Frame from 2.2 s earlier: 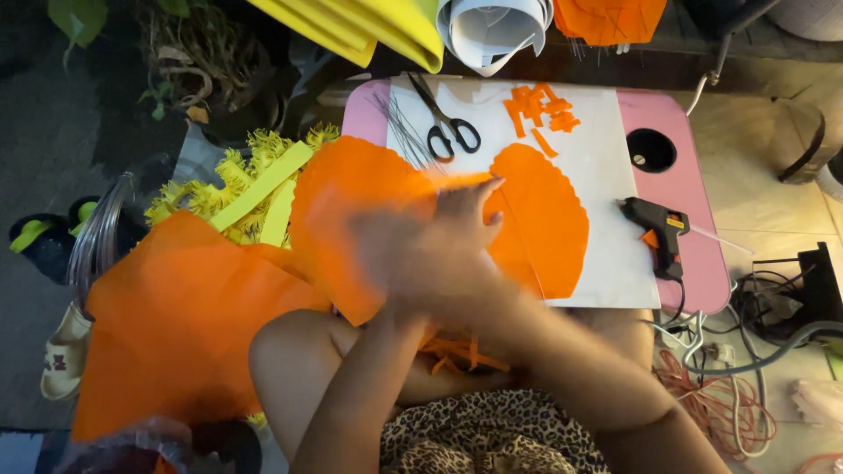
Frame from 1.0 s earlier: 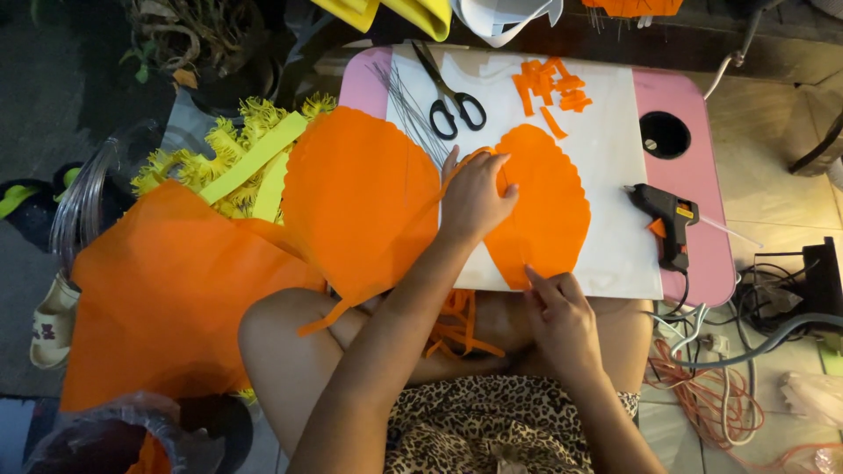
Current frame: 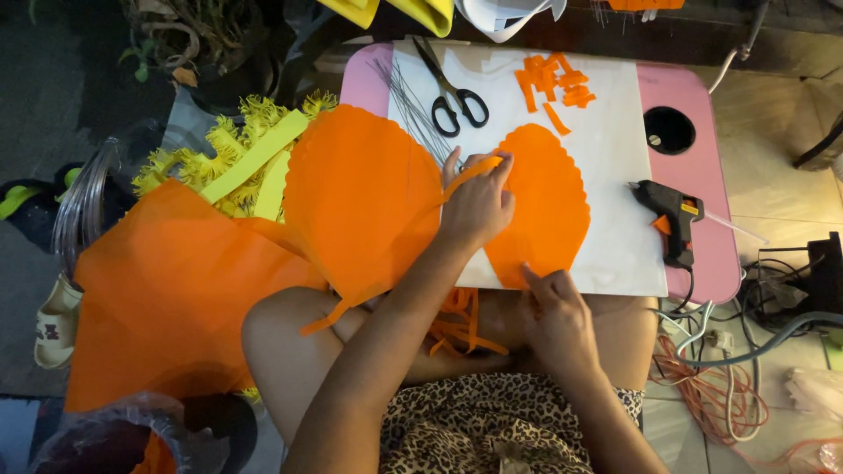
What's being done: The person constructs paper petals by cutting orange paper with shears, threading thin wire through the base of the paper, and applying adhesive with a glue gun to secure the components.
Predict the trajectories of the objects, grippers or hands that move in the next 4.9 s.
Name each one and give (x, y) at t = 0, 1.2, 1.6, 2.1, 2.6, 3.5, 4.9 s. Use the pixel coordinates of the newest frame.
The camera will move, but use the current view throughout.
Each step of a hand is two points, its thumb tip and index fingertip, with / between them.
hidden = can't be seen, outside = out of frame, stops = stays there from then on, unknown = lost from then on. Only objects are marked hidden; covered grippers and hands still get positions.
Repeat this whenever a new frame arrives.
long narrow orange paper strip: (435, 201) (445, 198) (442, 200) (442, 202) (444, 198) (448, 198) (464, 168)
thin metal wire: (519, 242) (536, 246) (537, 241) (533, 244) (531, 234) (536, 232) (540, 244)
left hand: (505, 187)/(509, 155) (510, 185)/(513, 151) (505, 190)/(521, 145) (503, 191)/(501, 140) (510, 188)/(501, 135) (525, 192)/(507, 133) (527, 197)/(515, 168)
right hand: (528, 292)/(524, 266) (528, 209)/(525, 188) (533, 207)/(527, 185) (526, 206)/(519, 182) (525, 217)/(519, 189) (550, 278)/(541, 254) (678, 241)/(704, 231)

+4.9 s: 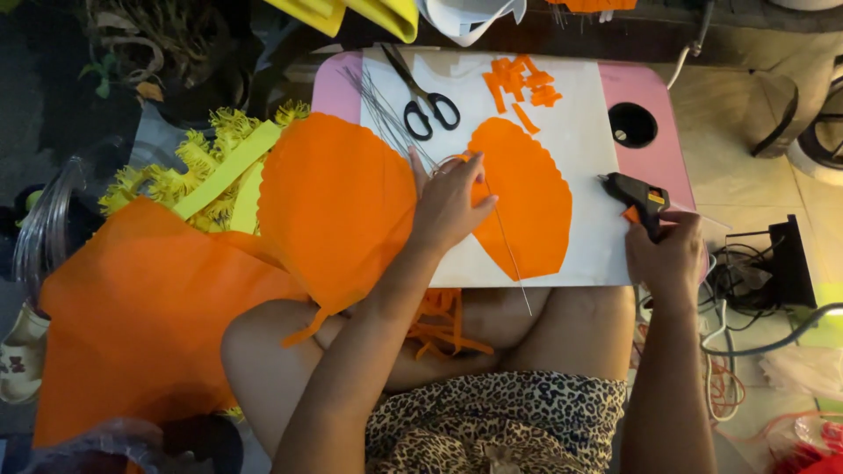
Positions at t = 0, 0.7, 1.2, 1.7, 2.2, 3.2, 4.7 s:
black hot glue gun: (641, 199) (581, 167) (525, 162) (522, 162) (526, 167) (523, 161) (529, 172)
left hand: (494, 196)/(481, 169) (491, 201)/(476, 156) (487, 203)/(469, 152) stops
right hand: (640, 232)/(663, 221) (588, 204)/(613, 183) (535, 198)/(551, 170) (532, 197)/(548, 168) (538, 203)/(552, 174) (536, 198)/(550, 169) (521, 188)/(532, 183)

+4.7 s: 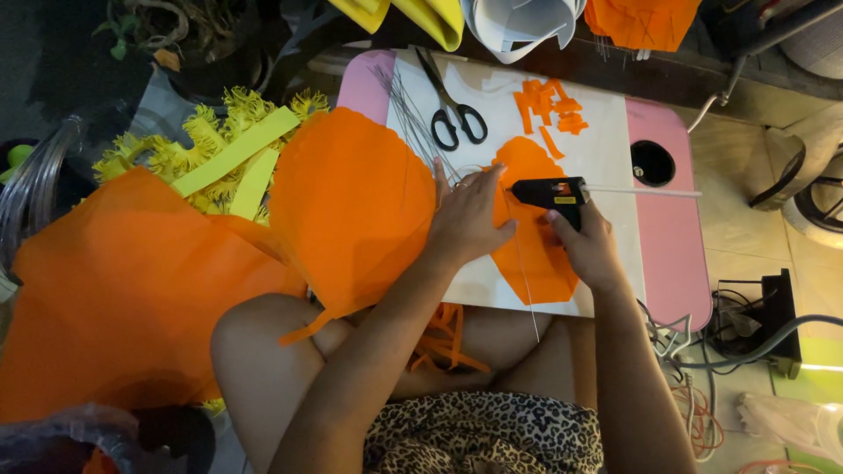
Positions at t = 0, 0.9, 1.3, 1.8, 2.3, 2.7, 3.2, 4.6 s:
black hot glue gun: (556, 195) (555, 194) (556, 196) (561, 203) (559, 201) (559, 201) (562, 209) (563, 215)
right hand: (546, 210)/(555, 206) (541, 205)/(561, 214) (544, 210)/(565, 217) (547, 214)/(570, 226) (543, 215)/(567, 225) (543, 213)/(568, 226) (547, 222)/(571, 233) (555, 229)/(573, 235)

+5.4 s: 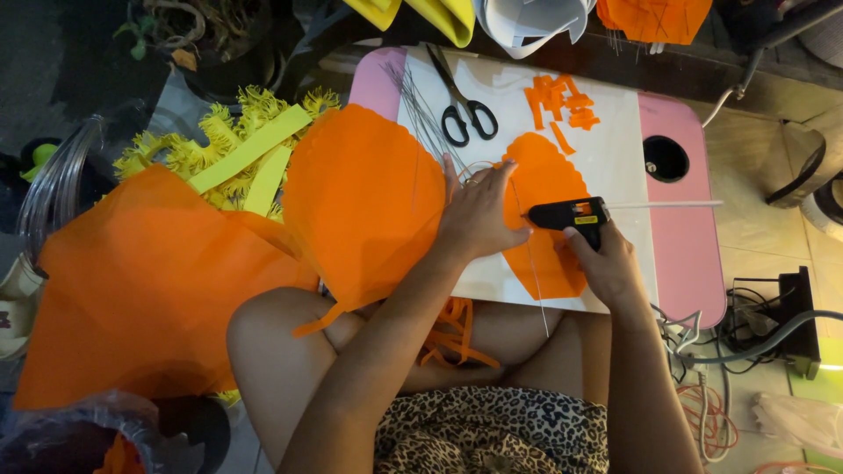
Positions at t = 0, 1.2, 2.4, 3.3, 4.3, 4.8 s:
black hot glue gun: (576, 215) (670, 224) (666, 214) stops
long narrow orange paper strip: (473, 166) (472, 167) (490, 167) (469, 195) (471, 210) (472, 210)
left hand: (528, 234)/(514, 161) (535, 235)/(523, 160) (532, 228)/(508, 180) (531, 228)/(511, 153) (534, 229)/(513, 160) (536, 228)/(513, 161)
right hand: (566, 224)/(583, 236) (663, 233)/(680, 250) (521, 178)/(520, 164) (533, 202)/(539, 194) (534, 221)/(533, 216) (529, 220)/(532, 218)

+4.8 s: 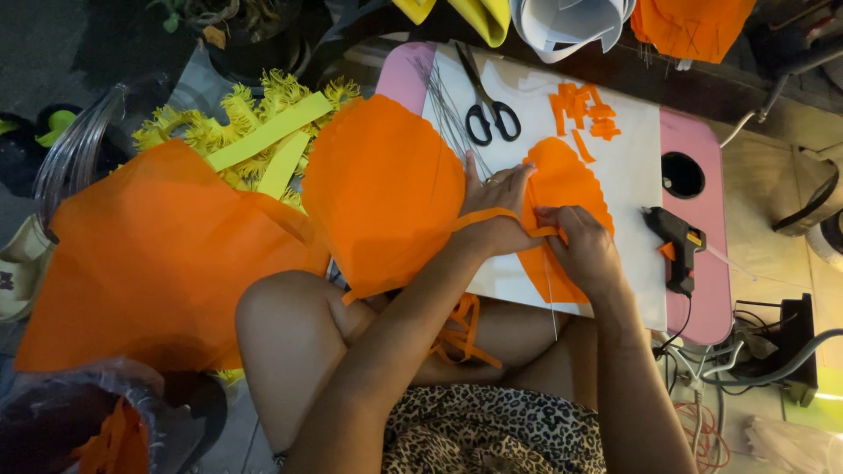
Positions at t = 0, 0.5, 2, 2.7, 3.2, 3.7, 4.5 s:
long narrow orange paper strip: (487, 213) (491, 189) (500, 187) (505, 179) (512, 184) (517, 187) (507, 179)
left hand: (552, 236)/(533, 168) (550, 235)/(537, 159) (544, 227)/(535, 166) (517, 201)/(522, 175) (547, 201)/(542, 158) (538, 202)/(547, 158) (555, 199)/(541, 161)
right hand: (543, 229)/(547, 227) (560, 220)/(543, 196) (549, 232)/(532, 196) (560, 231)/(539, 206) (562, 235)/(544, 216) (570, 228)/(554, 216) (575, 230)/(551, 208)

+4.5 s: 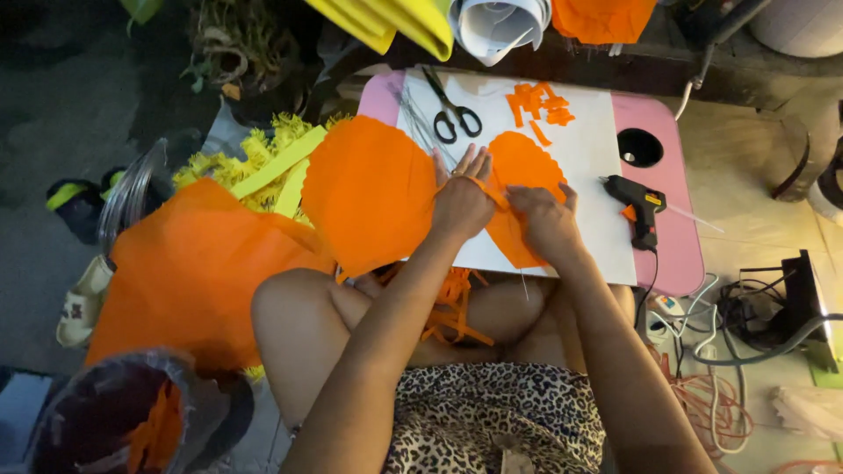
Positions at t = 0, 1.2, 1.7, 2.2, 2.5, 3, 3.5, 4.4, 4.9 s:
black hot glue gun: (639, 201) (639, 201) (639, 201) (639, 201) (639, 201) (627, 196) (645, 173) (529, 199) (534, 201)
long narrow orange paper strip: (464, 178) (455, 182) (453, 180) (459, 171) (447, 175) (450, 160) (440, 159) (434, 167) (435, 167)
left hand: (504, 189)/(490, 158) (489, 201)/(494, 192) (486, 205)/(485, 207) (475, 207)/(479, 185) (479, 212)/(489, 200) (490, 217)/(488, 196) (494, 225)/(483, 194) (489, 235)/(480, 197) (489, 236)/(480, 198)
right hand: (534, 217)/(510, 200) (521, 203)/(502, 192) (501, 208)/(501, 192) (497, 170)/(498, 170) (545, 157)/(548, 150) (624, 217)/(648, 225) (631, 204)/(638, 202) (517, 208)/(534, 209) (527, 210)/(551, 203)

